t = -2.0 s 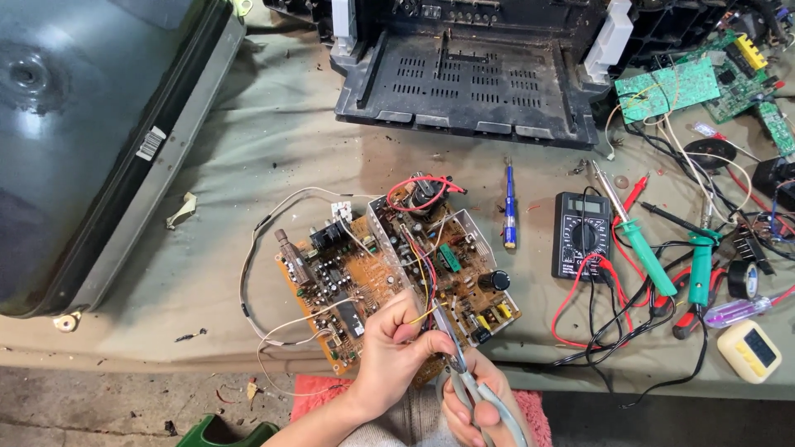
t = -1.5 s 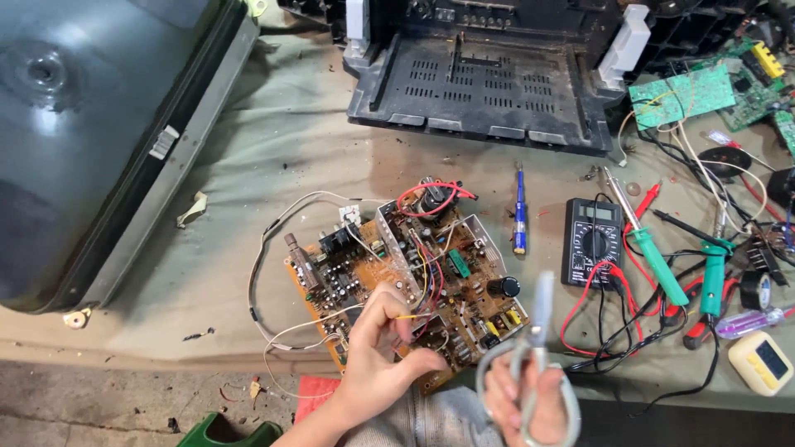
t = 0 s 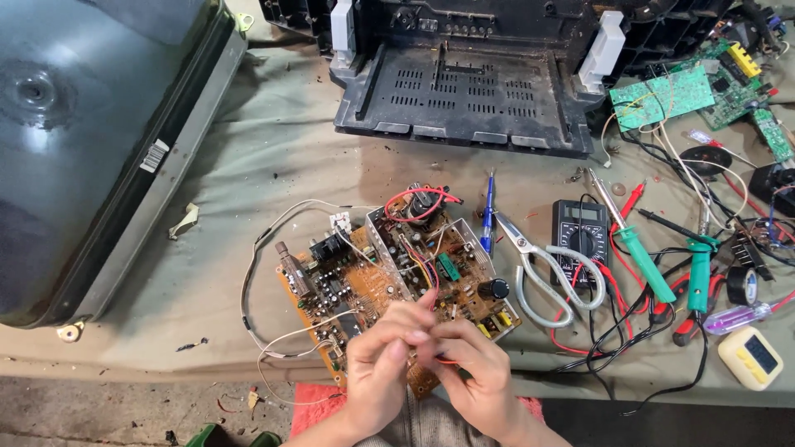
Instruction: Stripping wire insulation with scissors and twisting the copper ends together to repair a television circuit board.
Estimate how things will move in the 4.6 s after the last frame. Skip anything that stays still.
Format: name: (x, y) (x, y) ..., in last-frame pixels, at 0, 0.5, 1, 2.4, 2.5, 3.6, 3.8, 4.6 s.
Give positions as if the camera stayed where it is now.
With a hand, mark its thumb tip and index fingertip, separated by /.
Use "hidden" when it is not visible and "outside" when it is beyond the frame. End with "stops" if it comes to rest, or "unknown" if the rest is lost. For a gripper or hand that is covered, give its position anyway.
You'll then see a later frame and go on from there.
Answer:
yellow wire: (420, 283) (416, 299) (429, 305) (380, 305) (380, 305) (368, 270) (371, 276) (393, 290)
red and purple wires: (435, 279) (435, 293) (437, 294) (384, 287) (384, 288) (351, 251) (356, 263) (395, 283)
white connector with lead wire: (340, 222) (340, 222) (340, 222) (340, 222) (340, 222) (332, 244) (338, 255) (338, 276)
left hand: (404, 345)/(425, 343) (436, 340)/(451, 334) (431, 339)/(443, 326) (338, 305)/(367, 303) (334, 303)/(362, 296) (330, 296)/(316, 241) (352, 302)/(342, 250) (378, 313)/(379, 305)
right hand: (425, 355)/(422, 344) (455, 350)/(457, 346) (463, 343)/(455, 338) (432, 289)/(411, 259) (426, 286)/(407, 255) (426, 292)/(415, 297) (429, 283)/(414, 292) (408, 330)/(408, 323)

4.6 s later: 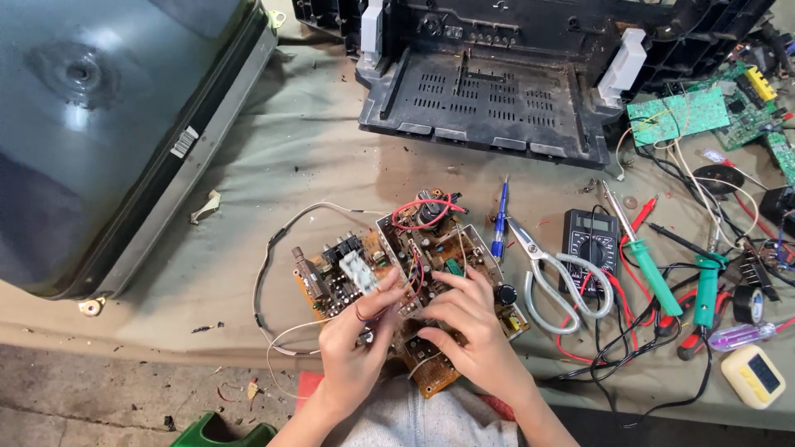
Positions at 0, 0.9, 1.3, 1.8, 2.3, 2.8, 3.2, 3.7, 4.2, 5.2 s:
yellow wire: (411, 288) (427, 300) (423, 307) (419, 296) (419, 296) (419, 296) (419, 296) (419, 296) (390, 292) (466, 326)
red and purple wires: (414, 281) (418, 298) (403, 300) (398, 295) (398, 295) (398, 295) (398, 295) (398, 295) (380, 288) (429, 284)
white connector with lead wire: (358, 271) (391, 282) (378, 334) (395, 331) (407, 361) (405, 373) (408, 350) (473, 317) (458, 315) (458, 315)
left hand: (394, 309)/(396, 301) (401, 340)/(406, 291) (356, 309)/(365, 342) (393, 353)/(407, 345) (440, 356)/(440, 354) (442, 360)/(452, 353) (438, 350)/(439, 349) (393, 335)/(415, 322) (309, 309)/(327, 291) (398, 348)/(418, 338)
right hand: (422, 328)/(421, 322) (439, 332)/(424, 320) (458, 340)/(441, 345) (476, 346)/(461, 353) (466, 351)/(456, 343) (467, 342)/(463, 337) (456, 347)/(457, 338) (525, 326)/(520, 321) (522, 288)/(515, 289) (445, 331)/(432, 322)

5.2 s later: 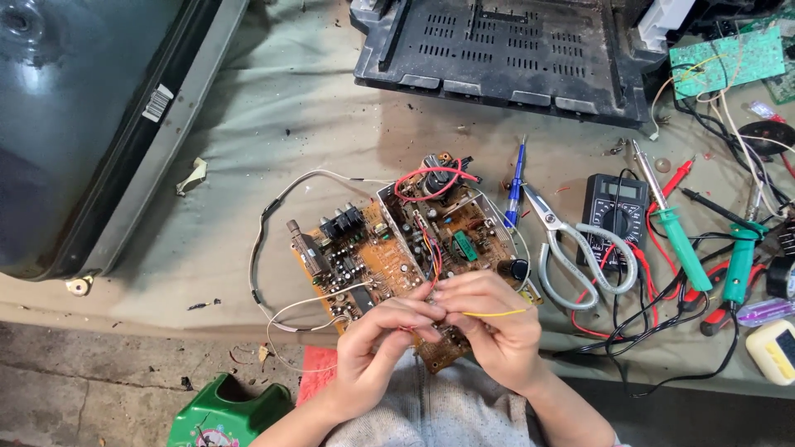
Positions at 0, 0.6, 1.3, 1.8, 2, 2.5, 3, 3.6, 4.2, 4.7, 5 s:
yellow wire: (478, 314) (450, 305) (447, 331) (422, 327) (421, 330) (420, 329) (423, 330) (426, 287) (419, 327) (423, 329) (423, 292)
red and purple wires: (436, 267) (430, 283) (427, 282) (419, 281) stops
left hand: (401, 336)/(424, 324) (421, 328)/(439, 315) (453, 334)/(456, 321) (440, 328)/(438, 329) (445, 333)/(445, 334) (444, 330)/(442, 331) (447, 332)/(444, 336) (452, 345)/(447, 340) (440, 336)/(437, 339) (449, 336)/(445, 336) (453, 353)/(451, 345)
right hand: (454, 316)/(440, 305) (489, 346)/(461, 329) (486, 335)/(479, 331) (458, 340)/(463, 324) (463, 338)/(459, 329) (488, 337)/(482, 317) (481, 324)/(489, 315) (461, 347)/(466, 348) (456, 345)/(466, 336) (459, 346)/(462, 336) (467, 357)/(463, 362)

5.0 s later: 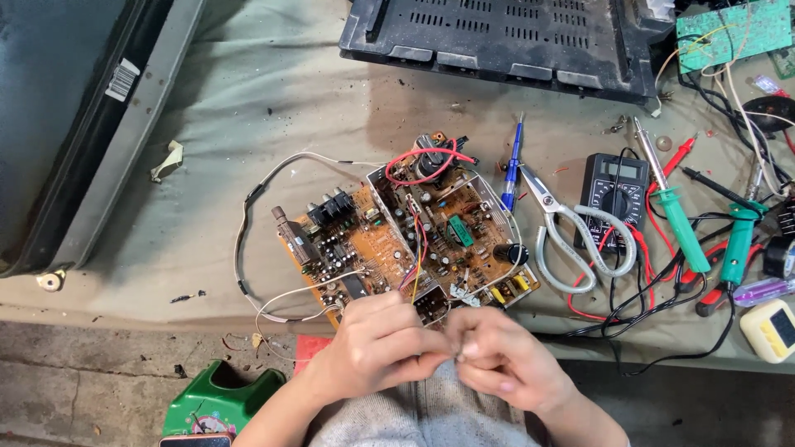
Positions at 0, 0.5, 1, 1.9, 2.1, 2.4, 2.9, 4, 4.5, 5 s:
yellow wire: (416, 286) (414, 333) (399, 335) (408, 302) (415, 299) (411, 291) (403, 292) (405, 282) (404, 281) (411, 284)
red and purple wires: (410, 274) (411, 273) (399, 271) (390, 279) stops
left hand: (448, 349)/(447, 340) (438, 344)/(433, 339) (422, 341)/(422, 332) (429, 366)/(441, 354) (428, 378)/(439, 369) (438, 356)/(436, 360) (443, 351)/(441, 348) (439, 352)/(436, 350) (436, 345)/(434, 341) (441, 350)/(434, 347)
right hand: (463, 350)/(459, 355) (456, 352)/(466, 337) (473, 334)/(476, 326) (458, 363)/(459, 368) (463, 371)/(452, 374) (466, 379)/(475, 360) (460, 359)/(462, 352) (451, 362)/(459, 364) (467, 359)/(469, 358) (448, 367)/(454, 349)

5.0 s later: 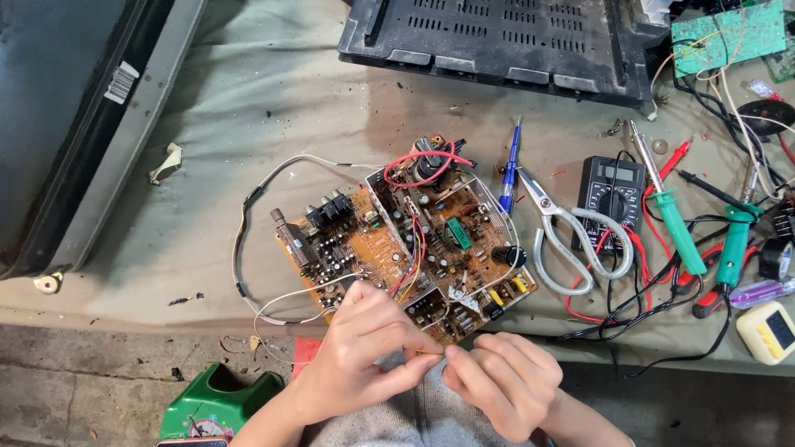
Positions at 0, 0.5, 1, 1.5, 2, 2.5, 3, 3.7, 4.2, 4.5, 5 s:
yellow wire: (410, 286) (405, 297) (406, 297) (426, 315) (431, 309) (442, 302) (446, 297) (447, 298) (455, 295) (454, 291) (442, 289)
left hand: (440, 352)/(433, 348) (429, 355)/(444, 351) (428, 382)/(428, 368) (406, 445)/(435, 433) (382, 413)/(401, 408) (350, 364)/(349, 326) (418, 345)/(410, 327) (408, 342)/(405, 346) (413, 339)/(408, 335) (422, 349)/(420, 337) (406, 367)/(427, 360)
right hand: (448, 369)/(453, 350) (453, 362)/(447, 367) (471, 348)/(472, 351) (439, 376)/(414, 364) (444, 357)/(427, 341) (454, 340)/(443, 326) (436, 341)/(424, 320) (436, 345)/(427, 338) (439, 343)/(428, 336) (441, 337)/(434, 332) (440, 350)/(433, 349)

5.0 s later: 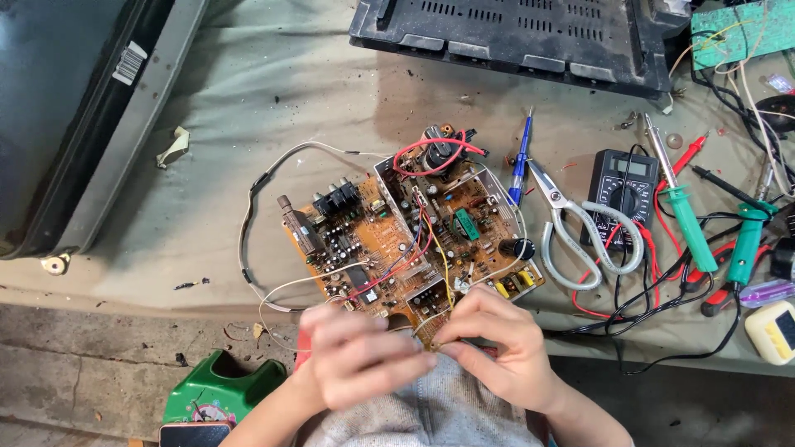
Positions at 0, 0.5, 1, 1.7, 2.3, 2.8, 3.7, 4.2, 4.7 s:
yellow wire: (448, 283) (462, 287) (461, 283) (465, 288) (466, 288) (454, 285) (469, 291) (470, 292) (460, 274)
short white wire: (430, 319) (433, 315) (435, 313) (438, 312) (440, 310) (442, 315) (444, 311) (444, 310) (444, 318)
left hand: (411, 359)/(432, 353) (419, 349)/(421, 317) (420, 339)/(420, 330) (428, 352)/(429, 301) (426, 331)/(415, 291) (426, 326)/(399, 303) (424, 321)/(423, 290) (431, 338)/(422, 289) (444, 362)/(432, 361)
right hand: (445, 344)/(438, 342) (446, 334)/(448, 331) (448, 340)/(442, 330) (454, 337)/(450, 331) (447, 334)/(448, 330) (459, 325)/(459, 322) (451, 326)/(447, 338) (451, 327)/(449, 331) (450, 319)/(458, 327)

